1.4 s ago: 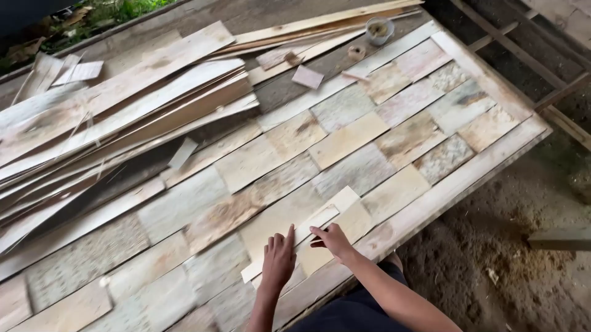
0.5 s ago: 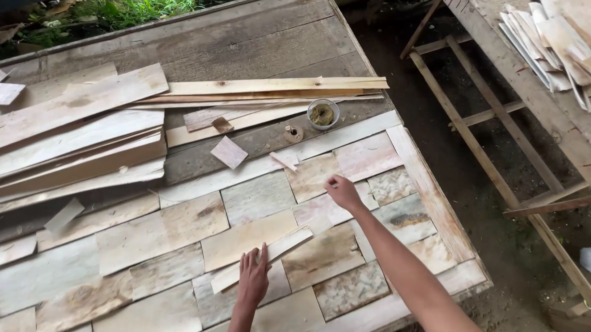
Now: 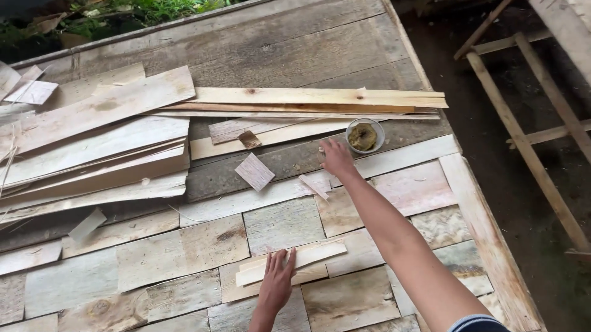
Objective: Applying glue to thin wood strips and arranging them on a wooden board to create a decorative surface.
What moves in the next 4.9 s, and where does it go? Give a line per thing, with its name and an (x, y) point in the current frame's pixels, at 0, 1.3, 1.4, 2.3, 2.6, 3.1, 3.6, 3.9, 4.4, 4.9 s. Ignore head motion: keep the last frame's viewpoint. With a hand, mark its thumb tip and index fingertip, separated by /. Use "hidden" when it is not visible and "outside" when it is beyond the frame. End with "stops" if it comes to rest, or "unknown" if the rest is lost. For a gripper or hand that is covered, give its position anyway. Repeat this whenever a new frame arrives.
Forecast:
bunch of pale veneer strips: (292, 262) (303, 253) (303, 253) (297, 256) (293, 256) (298, 247) (289, 169) (292, 160) stops
roll of brown paper tape: (324, 150) (325, 165) hidden hidden hidden hidden hidden hidden hidden hidden
clear cup with brown sponge: (364, 136) (364, 136) (364, 136) (364, 136) (364, 136) (364, 136) (367, 135) (388, 143) (351, 223) outside
small pinkish veneer rectangle: (316, 184) (305, 183) (301, 171) (297, 155) (297, 155) (297, 155) (297, 155) hidden hidden hidden
narrow veneer sliver: (314, 187) (309, 176) (308, 166) (297, 150) stops
left hand: (293, 270)/(294, 248) (291, 265)/(300, 242) (292, 265)/(301, 242) (289, 265)/(299, 242) (294, 264)/(299, 242) (282, 261)/(293, 236) (285, 178)/(284, 159) (287, 169)/(289, 149) (325, 233)/(322, 215) outside
right hand: (320, 165)/(318, 142) (318, 194)/(315, 175) (313, 181)/(311, 163) (263, 193)/(272, 170) (257, 188)/(266, 171) (355, 145)/(354, 141) (374, 145)/(377, 149) (397, 155)/(398, 156) (365, 234)/(367, 236) outside

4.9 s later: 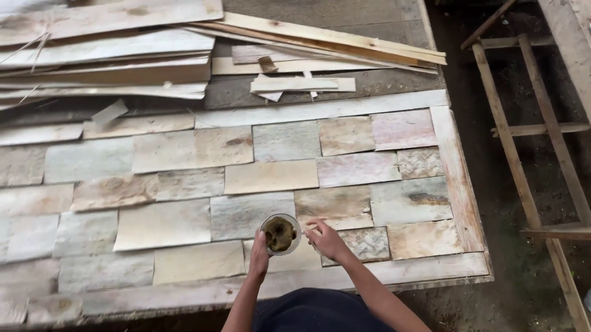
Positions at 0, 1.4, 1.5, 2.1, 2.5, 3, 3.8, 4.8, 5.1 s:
clear cup with brown sponge: (280, 234) outside outside outside outside outside outside outside outside
left hand: (262, 233)/(258, 227) outside outside outside outside outside outside outside outside
right hand: (305, 230)/(306, 226) outside outside outside outside outside outside outside outside

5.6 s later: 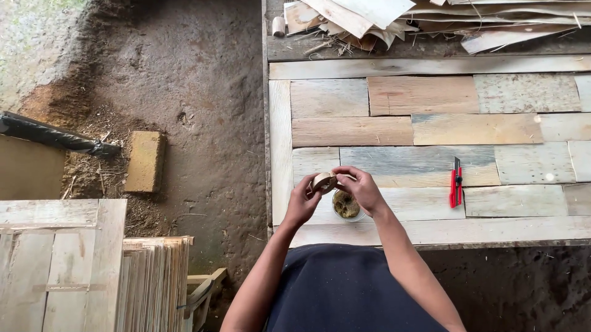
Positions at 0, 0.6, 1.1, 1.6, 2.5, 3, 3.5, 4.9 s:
roll of brown paper tape: (323, 183) (320, 190) (323, 203) (323, 203) (323, 197) (326, 194) (312, 195) (322, 193)
left hand: (321, 191)/(321, 175) (334, 206)/(324, 175) (335, 219)/(333, 189) (331, 202)/(326, 191) (332, 200)/(328, 186) (327, 197)/(318, 183) (320, 196)/(313, 186) (324, 194)/(316, 181)
right hand: (337, 175)/(333, 170) (329, 186)/(334, 178) (334, 181)/(342, 169) (358, 168)/(365, 165) (338, 184)/(338, 176) (335, 187)/(336, 186) (354, 181)/(354, 179) (334, 187)/(334, 184)

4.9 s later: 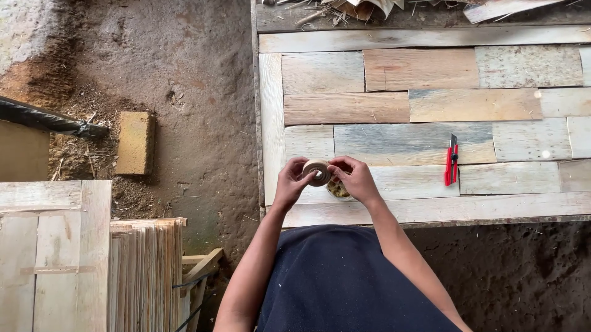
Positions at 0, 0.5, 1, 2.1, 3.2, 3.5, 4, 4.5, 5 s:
roll of brown paper tape: (316, 172) (305, 173) (316, 176) (318, 176) (322, 178) (320, 177) (279, 153) (295, 166) (316, 173)
left hand: (318, 174)/(309, 161) (310, 173)/(305, 158) (325, 179)/(327, 167) (326, 183)/(322, 172) (310, 164)/(301, 160) (320, 166)/(319, 163) (269, 149)/(271, 142) (293, 162)/(293, 155) (315, 180)/(313, 156)
right hand: (327, 166)/(328, 163) (362, 161)/(364, 154) (326, 159)/(327, 174) (321, 165)/(324, 167) (323, 177)/(326, 171) (321, 178)/(324, 170) (383, 142)/(383, 141) (437, 113)/(449, 104) (326, 168)/(323, 164)

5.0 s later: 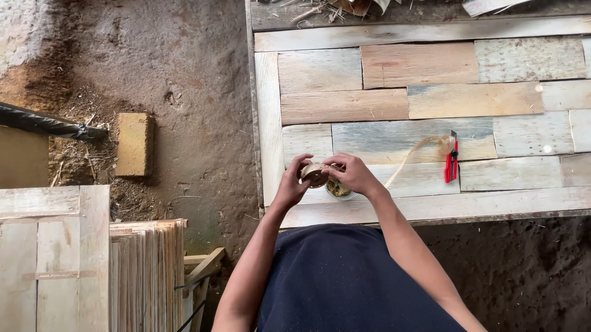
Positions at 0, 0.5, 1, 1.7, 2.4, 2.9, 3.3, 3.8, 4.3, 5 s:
roll of brown paper tape: (314, 174) (304, 170) (301, 170) (307, 175) (312, 176) (309, 173) (310, 174) (310, 175) (307, 173) (335, 151)
left hand: (313, 180)/(311, 157) (307, 172)/(300, 157) (310, 172)/(306, 161) (314, 181)/(315, 169) (320, 184)/(318, 170) (314, 174)/(315, 164) (322, 178)/(322, 169) (318, 176)/(319, 171) (316, 171)/(312, 174) (348, 148)/(343, 151)
right hand: (324, 169)/(321, 165) (351, 150)/(350, 148) (373, 158)/(375, 148) (319, 173)/(318, 169) (328, 171)/(330, 173) (338, 170)/(342, 164) (323, 174)/(323, 172) (325, 177)/(322, 175) (320, 175)/(318, 173) (445, 145)/(453, 136)

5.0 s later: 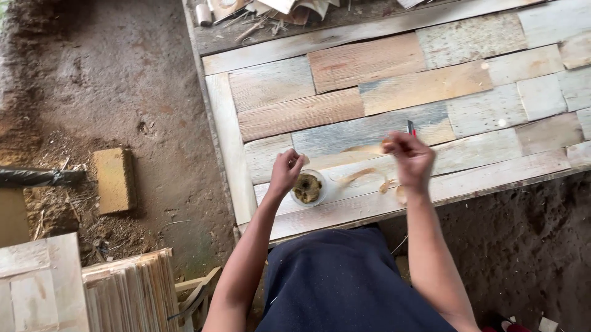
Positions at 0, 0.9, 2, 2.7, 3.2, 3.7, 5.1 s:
roll of brown paper tape: (295, 160) (350, 124) stops
clear cup with brown sponge: (307, 188) (307, 188) (307, 188) (306, 194) (300, 189) (263, 186) (243, 171)
long strip of perforated paper tape: (365, 161) (440, 138) (446, 137) (443, 155) (442, 171) (367, 178) (333, 168)
left hand: (304, 158)/(300, 161) (395, 123)/(390, 123) (307, 208)/(308, 207) (295, 194)/(288, 192) (284, 195)/(282, 190) (249, 189)/(250, 184) (253, 194)/(251, 171)
right hand: (385, 143)/(391, 134) (481, 101)/(480, 105) outside unknown

